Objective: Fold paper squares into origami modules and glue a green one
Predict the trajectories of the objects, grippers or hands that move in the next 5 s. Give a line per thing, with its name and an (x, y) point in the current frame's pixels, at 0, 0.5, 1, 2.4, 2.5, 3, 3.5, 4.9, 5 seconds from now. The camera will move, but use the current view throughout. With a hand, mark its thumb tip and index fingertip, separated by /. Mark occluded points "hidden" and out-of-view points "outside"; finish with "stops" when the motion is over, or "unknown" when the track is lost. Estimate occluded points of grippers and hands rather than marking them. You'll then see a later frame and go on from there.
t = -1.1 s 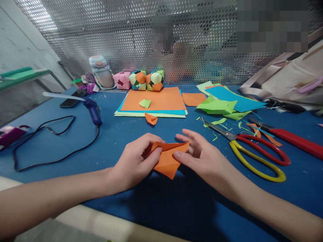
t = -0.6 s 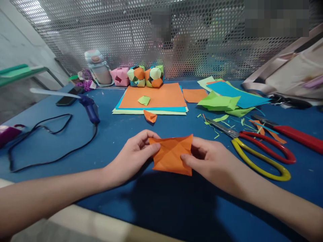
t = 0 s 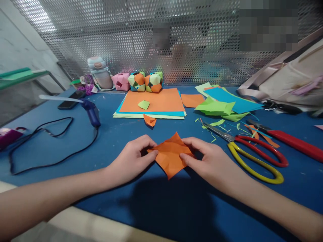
creased orange paper square: (171, 155) (171, 161) (171, 162) (172, 167) (169, 168) (163, 163) (160, 161) (159, 157) (158, 158)
left hand: (157, 151)/(157, 154) (153, 149)/(155, 152) (150, 149)/(154, 153) (165, 171)/(166, 166) (167, 172)/(168, 168) (165, 167)/(170, 160) (160, 154)/(163, 148) (156, 152)/(159, 147) (156, 152)/(159, 148)
right hand: (184, 154)/(175, 147) (184, 153)/(176, 155) (182, 156)/(176, 160) (173, 149)/(170, 147) (172, 153)/(167, 146) (173, 145)/(173, 150) (169, 153)/(169, 153) stops

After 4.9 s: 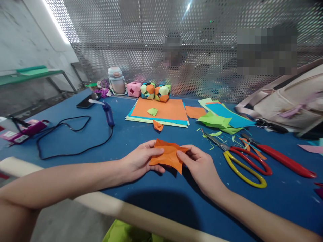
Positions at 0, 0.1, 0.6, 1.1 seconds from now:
creased orange paper square: (168, 155) (167, 156) (170, 160) (171, 165)
left hand: (166, 151)/(169, 147) (166, 151)/(169, 148) (168, 153)/(171, 152) (174, 159)/(177, 158)
right hand: (177, 151)/(176, 152) (178, 150)/(176, 152) (178, 151)/(175, 156) (176, 153)/(174, 159)

